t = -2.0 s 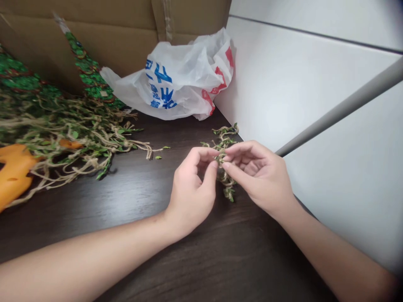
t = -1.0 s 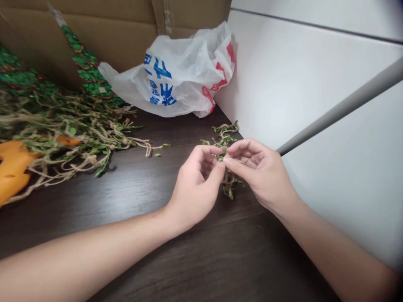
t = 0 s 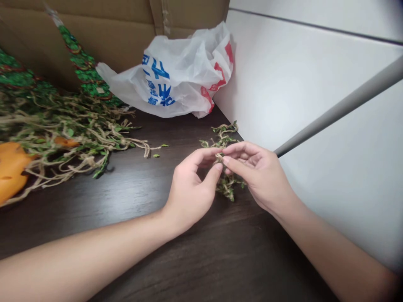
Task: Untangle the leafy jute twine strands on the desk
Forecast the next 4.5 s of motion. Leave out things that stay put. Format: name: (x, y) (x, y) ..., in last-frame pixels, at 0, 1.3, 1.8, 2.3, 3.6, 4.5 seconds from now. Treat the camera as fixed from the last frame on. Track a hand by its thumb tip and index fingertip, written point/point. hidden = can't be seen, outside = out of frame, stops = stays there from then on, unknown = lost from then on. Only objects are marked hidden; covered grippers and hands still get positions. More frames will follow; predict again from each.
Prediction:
left hand: (223, 166)/(226, 152) (220, 169)/(224, 156) (211, 171)/(223, 162) (212, 171)/(222, 162) (218, 168)/(222, 167) (218, 169)/(222, 170)
right hand: (220, 161)/(224, 154) (229, 168)/(228, 171) (229, 171)/(228, 173) (230, 170)/(229, 172) (228, 168)/(230, 168) (229, 168)/(231, 169)

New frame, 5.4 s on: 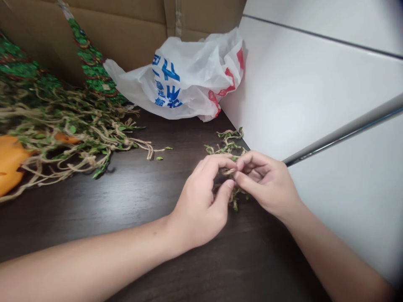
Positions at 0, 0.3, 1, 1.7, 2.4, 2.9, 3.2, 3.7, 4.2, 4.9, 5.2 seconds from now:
leafy jute twine strand: (234, 185) (232, 187) (233, 186) (235, 187) (240, 183) (240, 187) (238, 186) (228, 187) (210, 169) (201, 167) (205, 168)
left hand: (231, 181)/(238, 170) (233, 176)/(234, 165) (229, 175)/(230, 164) (231, 180)/(233, 166) (235, 180)/(226, 203) (238, 184)/(217, 213) (242, 191)/(220, 225) (222, 155)/(205, 177) (205, 158)/(185, 166) (202, 146)/(183, 164) (203, 160)/(178, 158)
right hand: (233, 175)/(239, 175) (233, 169)/(237, 164) (237, 171)/(231, 163) (242, 173)/(239, 169) (246, 151)/(250, 176) (240, 151)/(256, 180) (241, 151)/(256, 180) (254, 148)/(248, 180) (224, 178)/(237, 198) (219, 186)/(225, 209) (228, 173)/(225, 182)

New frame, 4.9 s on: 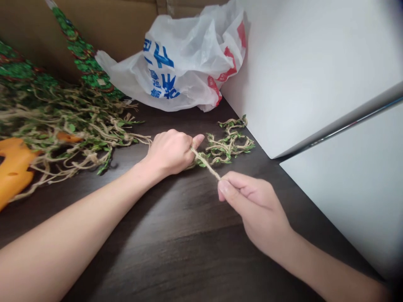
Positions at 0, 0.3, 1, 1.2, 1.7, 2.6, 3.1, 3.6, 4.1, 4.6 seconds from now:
leafy jute twine strand: (201, 159) (205, 160) (215, 164) (218, 163) (224, 189) (222, 201) (221, 205) (228, 211) (228, 193) (228, 202)
left hand: (201, 138)/(183, 158) (203, 152)/(177, 151) (217, 148)/(204, 160) (219, 156)/(204, 166) (226, 183)/(203, 186) (243, 183)/(206, 188) (241, 184)/(214, 191) (230, 195)/(209, 204) (225, 192)/(210, 206) (228, 196)/(209, 208)
right hand: (220, 178)/(226, 201) (230, 164)/(227, 173) (252, 135)/(233, 138) (233, 149)/(231, 164) (230, 181)/(239, 200) (272, 159)/(291, 203) (251, 168)/(236, 166) (242, 194)/(263, 213) (258, 161)/(247, 179) (234, 180)/(267, 197)

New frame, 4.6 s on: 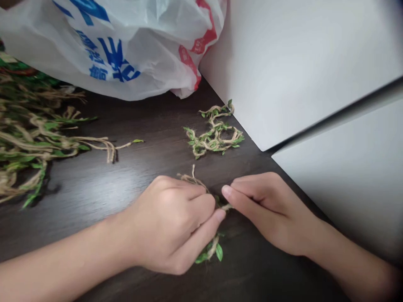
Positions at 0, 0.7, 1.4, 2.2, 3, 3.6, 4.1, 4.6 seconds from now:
leafy jute twine strand: (219, 223) (226, 221) (209, 215) (206, 230) (207, 229) (207, 232) stops
left hand: (219, 215)/(196, 235) (229, 226)/(195, 253) (213, 168)/(228, 170) (220, 195)/(233, 181) (211, 185)/(216, 184) (208, 187)/(208, 192) (209, 193)/(211, 200) (208, 198)/(212, 203)
right hand: (225, 191)/(267, 210) (238, 205)/(284, 233) (260, 141)/(255, 162) (216, 182)/(216, 182) (221, 179)/(220, 195) (220, 193)/(220, 192) (219, 197)/(226, 205) (223, 202)/(226, 210)

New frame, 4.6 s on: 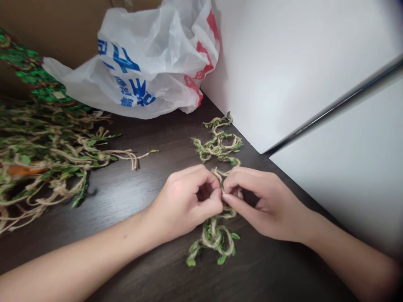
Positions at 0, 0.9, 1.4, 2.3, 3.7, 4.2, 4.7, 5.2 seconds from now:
left hand: (215, 193)/(218, 197) (212, 191)/(214, 194) (212, 190)/(214, 194) (213, 192)/(214, 197) (207, 180)/(207, 184) (209, 185)/(209, 187) (211, 187)/(210, 191) (200, 171)/(200, 176)
right hand: (227, 196)/(230, 202) (226, 194)/(230, 199) (227, 195)/(229, 201) (228, 197)/(229, 206) (224, 201)/(233, 211) (242, 207)/(238, 218) (257, 196)/(243, 195) (233, 175)/(226, 179)

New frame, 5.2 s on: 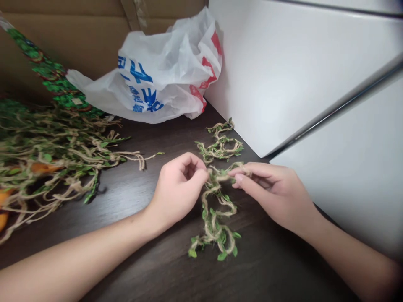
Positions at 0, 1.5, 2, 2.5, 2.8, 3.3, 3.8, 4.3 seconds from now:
leafy jute twine strand: (217, 210) (249, 156) stops
leafy jute twine strand: hidden hidden (103, 147) (164, 131) (217, 179) (218, 175) (225, 194) (213, 201)
left hand: (204, 172)/(204, 176) (195, 146)/(201, 142) (110, 143)/(105, 136) (195, 91)/(189, 97) (231, 194)/(239, 182) (211, 178)/(195, 178) (215, 198)/(224, 176) (227, 168)/(225, 182)
right hand: (234, 176)/(228, 180) (229, 169)/(225, 155) (215, 199)/(208, 204) (222, 200)/(208, 199) (238, 169)/(225, 175) (250, 161)/(240, 147) (251, 155)/(239, 166) (223, 191)/(224, 201)

